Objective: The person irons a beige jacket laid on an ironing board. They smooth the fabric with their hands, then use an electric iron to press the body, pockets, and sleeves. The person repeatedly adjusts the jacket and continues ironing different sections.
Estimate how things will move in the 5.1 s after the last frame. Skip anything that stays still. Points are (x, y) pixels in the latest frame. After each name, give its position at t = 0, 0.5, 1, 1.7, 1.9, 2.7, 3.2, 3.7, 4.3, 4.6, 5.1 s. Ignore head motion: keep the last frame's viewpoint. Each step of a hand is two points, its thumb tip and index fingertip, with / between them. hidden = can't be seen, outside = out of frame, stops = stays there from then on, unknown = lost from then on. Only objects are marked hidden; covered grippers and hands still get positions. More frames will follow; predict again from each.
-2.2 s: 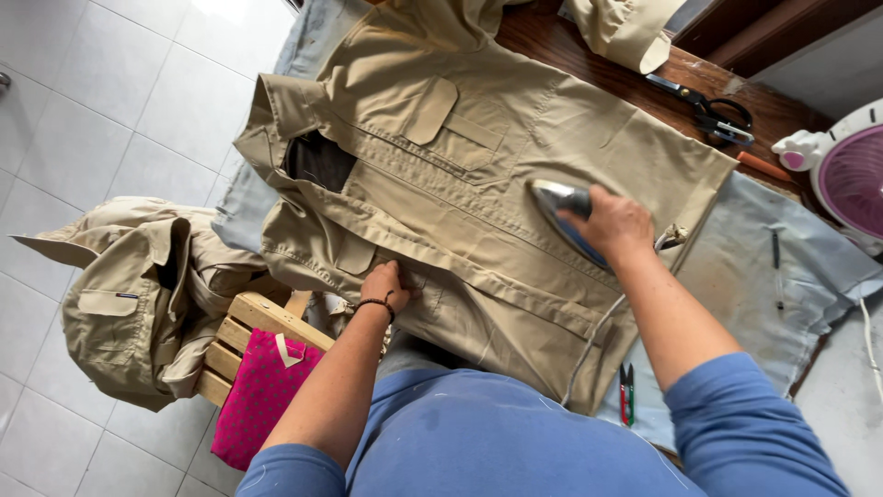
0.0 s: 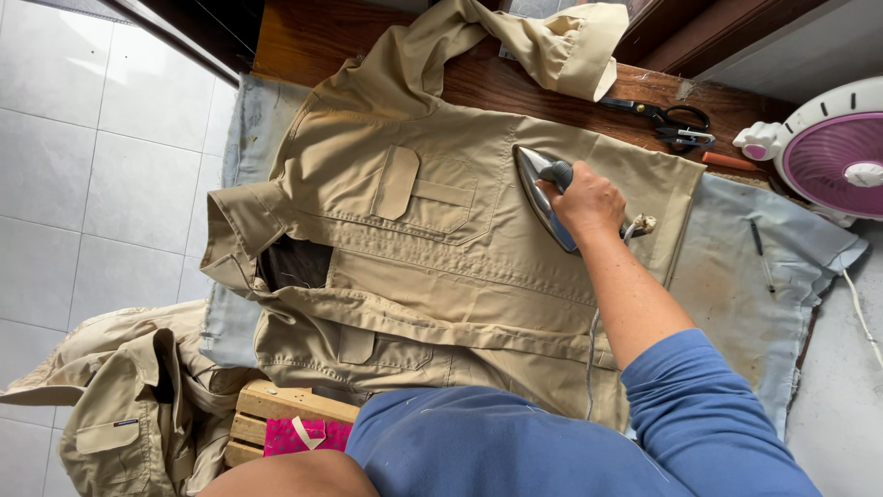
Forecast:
electric iron: (549, 196) (555, 174) (580, 177) (587, 182) (593, 179) (576, 249) (501, 276) (401, 270) (423, 273) (529, 284) (673, 303)
beige jacket: (448, 255) (448, 255) (448, 255) (448, 255) (448, 255) (448, 255) (448, 255) (437, 255) (430, 259) (438, 258) (446, 255)
right hand: (538, 182)/(572, 185) (548, 159)/(578, 163) (571, 160)/(608, 165) (581, 169)/(616, 172) (588, 164)/(621, 169) (567, 253)/(603, 257) (488, 288)/(513, 277) (390, 282)/(412, 267) (412, 286)/(440, 275) (518, 287)/(555, 285) (669, 291)/(709, 302)

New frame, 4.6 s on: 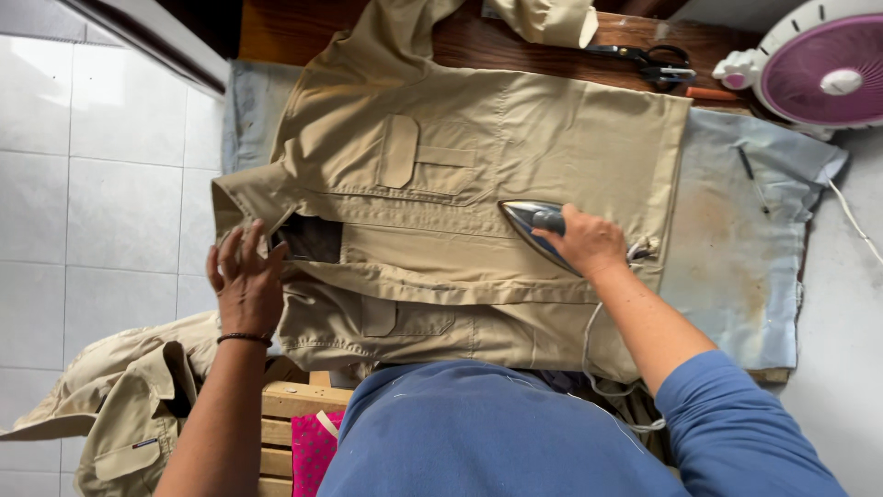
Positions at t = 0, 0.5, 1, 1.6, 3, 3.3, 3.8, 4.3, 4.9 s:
electric iron: (546, 229) (683, 234) (722, 253) (722, 253) (681, 234) (497, 256) (399, 233) (356, 226) (351, 228)
beige jacket: (455, 214) (462, 216) (472, 218) (466, 216) (477, 221) (474, 218) (462, 212) (445, 207) (450, 206)
left hand: (276, 270)/(284, 249) (273, 278)/(270, 267) (247, 271)/(229, 260) (254, 198)/(245, 203) (368, 257)/(376, 233) (263, 236)/(218, 219) (259, 219)/(237, 218) (263, 224)/(240, 227) (297, 285)/(278, 289)
right hand: (537, 232)/(571, 226) (679, 222)/(717, 229) (635, 303)/(611, 285) (650, 267)/(656, 263) (692, 243)/(709, 224) (482, 261)/(514, 253) (383, 246)/(407, 229) (340, 238)/(360, 221) (331, 239)/(358, 220)

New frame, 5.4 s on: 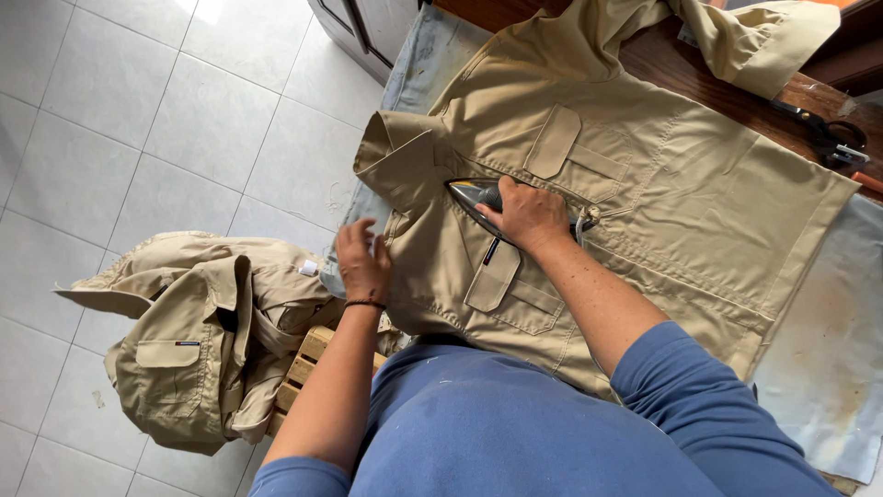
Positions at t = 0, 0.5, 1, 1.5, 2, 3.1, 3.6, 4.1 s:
electric iron: (494, 204) (497, 210) (496, 209) (496, 208) (498, 211) (506, 220) (501, 222) (491, 223)
beige jacket: (596, 218) (597, 221) (593, 213) (590, 218) (588, 221) (582, 230) (584, 230) (576, 231)
left hand: (379, 236)/(375, 226) (420, 173)/(416, 168) (409, 176)/(406, 174) (314, 217)/(297, 204) (394, 236)/(398, 217) (391, 243)/(409, 223) (394, 241)/(410, 224) (387, 240)/(401, 230)
right hand: (480, 209)/(510, 199) (484, 213)/(513, 202) (481, 211)/(513, 203) (481, 210)/(512, 204) (483, 211)/(516, 202) (491, 218)/(523, 206) (488, 221)/(517, 210) (478, 236)/(509, 226)

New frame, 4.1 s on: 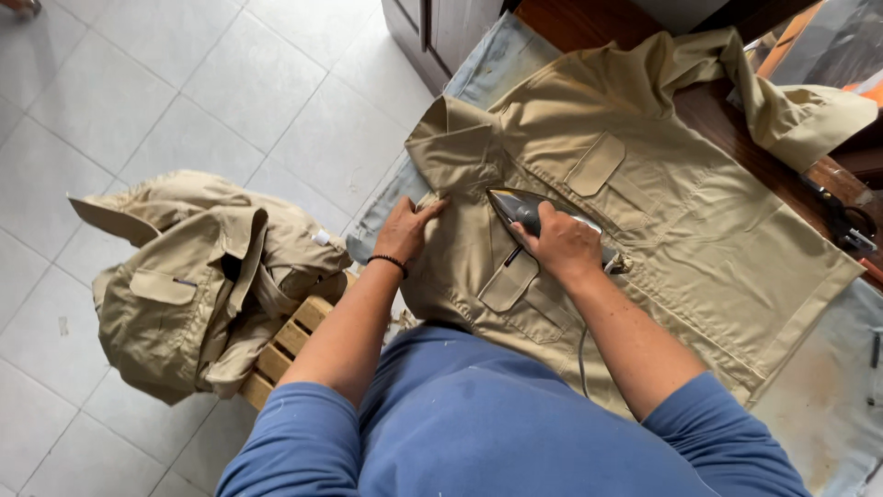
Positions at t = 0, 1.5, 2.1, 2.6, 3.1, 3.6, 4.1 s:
electric iron: (528, 221) (481, 253) (545, 247) (586, 270) (595, 277) (649, 314) (689, 336)
left hand: (423, 216)/(437, 210) (414, 237)/(404, 231) (408, 237)/(429, 209) (501, 264)/(506, 216) (508, 263)/(508, 216) (509, 264)/(509, 216) (576, 247)/(584, 245)
right hand: (516, 229)/(546, 226) (482, 259)/(496, 246) (536, 240)/(568, 238) (578, 267)/(608, 268) (581, 277)/(608, 275) (637, 315)/(669, 322) (673, 337)/(704, 345)

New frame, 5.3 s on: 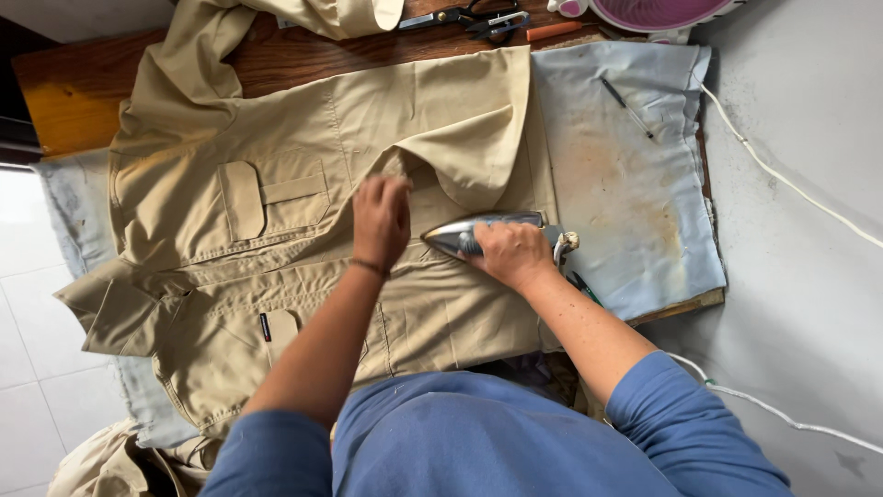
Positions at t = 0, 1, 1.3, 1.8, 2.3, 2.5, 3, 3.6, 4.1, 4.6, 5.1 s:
electric iron: (476, 239) (503, 263) (526, 266) (499, 310) (408, 335) (394, 311) (397, 320) (400, 335) (437, 299) (453, 294) (506, 268)
left hand: (403, 197)/(408, 189) (414, 292)/(401, 254) (413, 293)/(400, 256) (322, 344)/(303, 307) (277, 357)/(255, 322) (235, 362)/(209, 331) (236, 362)/(209, 332) (236, 362)/(209, 333) (235, 362)/(208, 332) stops
right hand: (459, 259)/(487, 241) (493, 263)/(523, 259) (523, 256)/(549, 257) (492, 302)/(523, 303) (398, 332)/(430, 317) (389, 301)/(401, 273) (390, 311)/(408, 296) (394, 328)/(415, 315) (436, 285)/(457, 274) (448, 283)/(476, 270) (509, 249)/(536, 243)

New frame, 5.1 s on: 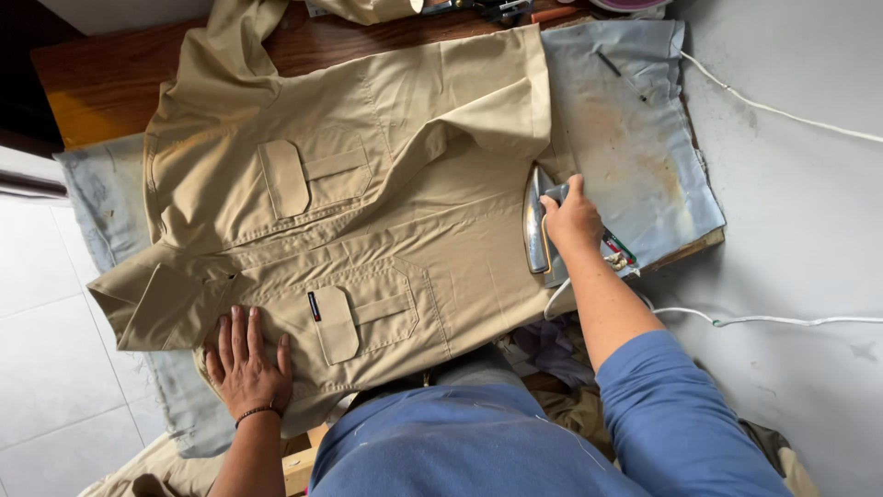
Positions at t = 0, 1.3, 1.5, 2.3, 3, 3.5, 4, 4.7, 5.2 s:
electric iron: (544, 217) (314, 274) (326, 266) (495, 241) (490, 296) (467, 281) (436, 291) (456, 264) (548, 223)
right hand: (546, 198)/(569, 190) (306, 287)/(298, 262) (319, 275)/(305, 250) (486, 231)/(512, 216) (481, 290)/(505, 277) (462, 269)/(479, 244) (432, 277)/(446, 261) (453, 251)/(469, 236) (546, 205)/(568, 191)

